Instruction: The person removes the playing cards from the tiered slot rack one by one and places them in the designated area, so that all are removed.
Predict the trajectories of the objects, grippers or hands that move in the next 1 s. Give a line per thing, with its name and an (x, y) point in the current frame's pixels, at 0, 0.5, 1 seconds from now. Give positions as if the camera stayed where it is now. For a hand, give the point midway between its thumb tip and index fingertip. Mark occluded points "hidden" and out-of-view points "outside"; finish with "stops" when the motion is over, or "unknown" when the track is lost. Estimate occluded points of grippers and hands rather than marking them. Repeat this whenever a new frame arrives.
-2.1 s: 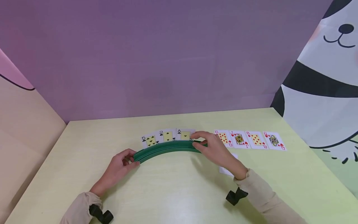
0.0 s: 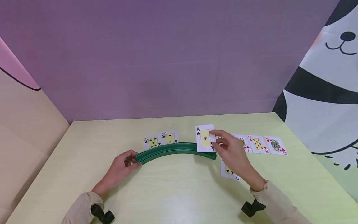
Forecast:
ace of clubs playing card: (205, 138) (213, 142) (224, 147)
right hand: (217, 137) (225, 142) (236, 147)

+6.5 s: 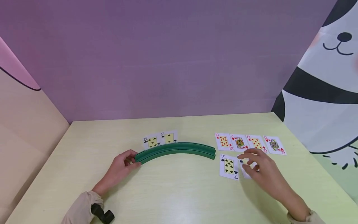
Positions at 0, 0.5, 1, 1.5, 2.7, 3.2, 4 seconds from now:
right hand: (245, 161) (234, 156) (218, 151) (205, 147) (182, 136) stops

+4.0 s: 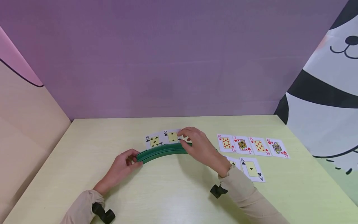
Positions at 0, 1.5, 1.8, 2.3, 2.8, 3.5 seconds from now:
two of spades playing card: (173, 137) (184, 141) (192, 142) (201, 148) (218, 153) (234, 157)
right hand: (186, 138) (196, 139) (204, 140) (213, 146) (231, 151) (245, 155)

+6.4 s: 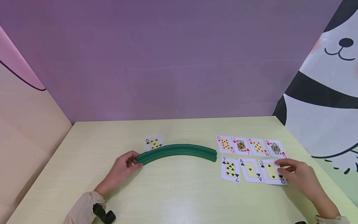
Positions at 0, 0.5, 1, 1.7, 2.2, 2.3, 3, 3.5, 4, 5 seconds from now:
right hand: (279, 165) (278, 166) (278, 166) (277, 166) (273, 163) (272, 162) (252, 153) (234, 153) (213, 150) (184, 143)

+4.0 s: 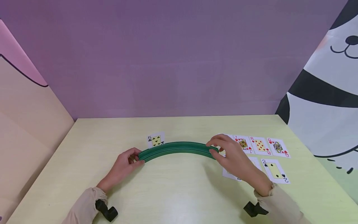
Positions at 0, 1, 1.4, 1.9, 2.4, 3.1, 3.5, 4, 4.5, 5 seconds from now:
five of clubs playing card: (157, 141) (157, 141) (157, 141) (157, 141) (156, 141) (157, 138) (163, 133) (171, 127) (179, 133) (188, 137)
right hand: (215, 148) (186, 141) (177, 136) (172, 136) (171, 140) (170, 137) (173, 132) (183, 125) (191, 131) (200, 134)

